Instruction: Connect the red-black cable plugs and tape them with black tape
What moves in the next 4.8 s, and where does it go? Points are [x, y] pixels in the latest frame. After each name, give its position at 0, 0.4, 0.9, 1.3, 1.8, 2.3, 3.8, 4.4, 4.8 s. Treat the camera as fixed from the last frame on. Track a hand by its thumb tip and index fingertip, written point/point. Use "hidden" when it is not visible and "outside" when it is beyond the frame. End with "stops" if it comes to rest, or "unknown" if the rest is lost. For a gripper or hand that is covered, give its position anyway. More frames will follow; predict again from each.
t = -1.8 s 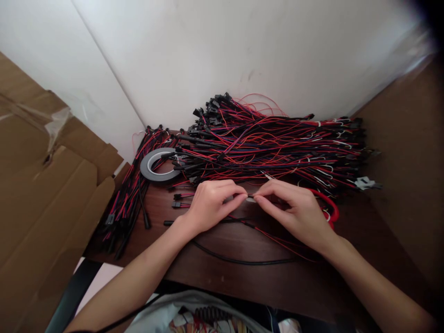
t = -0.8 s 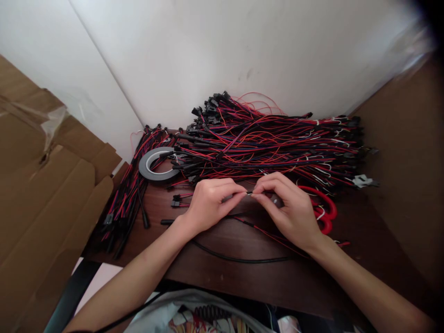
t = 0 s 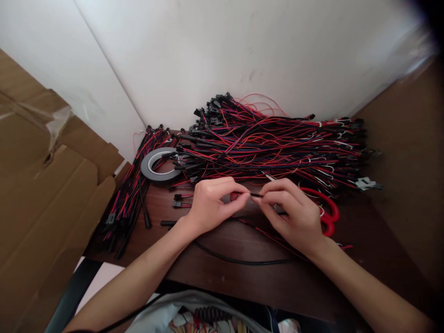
left hand: [249, 194]/[250, 197] [251, 194]/[251, 195] [251, 195]/[250, 192] [250, 194]/[246, 191] [246, 194]/[248, 195] [245, 193]/[249, 195] [251, 202]/[249, 197] [244, 199]/[244, 200] [244, 200]/[245, 201]
right hand: [260, 198]/[258, 205] [264, 197]/[253, 193] [258, 196]/[251, 190] [253, 196]/[250, 195] [255, 197]/[250, 198] [255, 196]/[249, 198] [256, 198]/[251, 199] [256, 201]/[253, 204] [253, 201]/[251, 205]

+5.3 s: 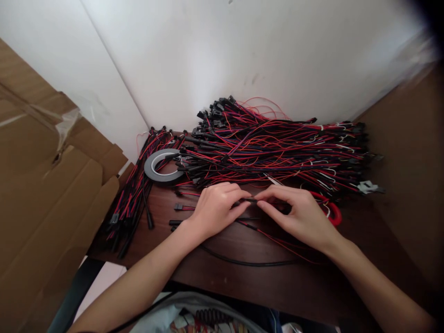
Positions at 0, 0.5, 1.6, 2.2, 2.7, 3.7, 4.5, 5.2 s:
red-black cable with taped joint: [258, 230] [258, 230] [258, 230] [258, 230] [254, 225] [254, 209] [254, 205] [253, 206]
left hand: [248, 201]/[250, 198] [252, 202]/[249, 202] [245, 198]/[241, 199] [241, 195]/[240, 193] [249, 230]/[244, 222] [247, 210]/[246, 209] stops
right hand: [259, 202]/[254, 203] [257, 203]/[254, 206] [258, 202]/[255, 206] [261, 197]/[256, 200] [256, 219]/[264, 223] [261, 213]/[264, 221] [263, 208]/[262, 219] [258, 210]/[260, 217]

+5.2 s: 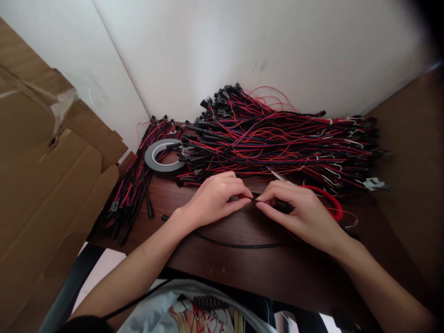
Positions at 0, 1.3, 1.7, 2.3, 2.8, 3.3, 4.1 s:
red-black cable with plugs: hidden [254, 192] [254, 191] [253, 189] [256, 187] [267, 179] [249, 157]
red-black cable with taped joint: [255, 198] [251, 219] stops
left hand: [250, 199]/[250, 201] [243, 194]/[246, 187] [241, 197]/[239, 196] [242, 195]/[240, 193] [244, 186]/[248, 184] [229, 178]/[242, 185] [200, 147]/[208, 143]
right hand: [259, 203]/[260, 210] [265, 197]/[263, 197] [267, 191]/[266, 196] [265, 197]/[260, 196] [269, 190]/[267, 191] [298, 174]/[293, 177] [288, 172]/[285, 171]

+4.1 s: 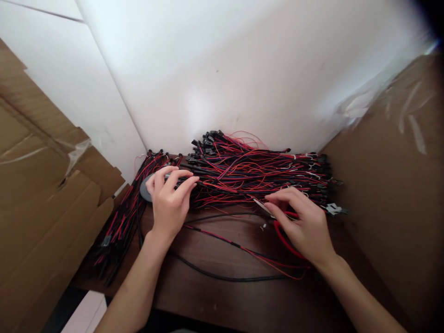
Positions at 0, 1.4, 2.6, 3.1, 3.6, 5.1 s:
red-black cable with plugs: [234, 191] [239, 217] [239, 226] [239, 226] [237, 227] [236, 223]
left hand: [194, 182]/[201, 179] [231, 217]/[232, 214] [240, 229]/[235, 224] [234, 229]/[232, 226] [237, 230]/[235, 224] [235, 225]/[231, 227]
right hand: [267, 203]/[265, 203] [249, 219]/[248, 224] unknown

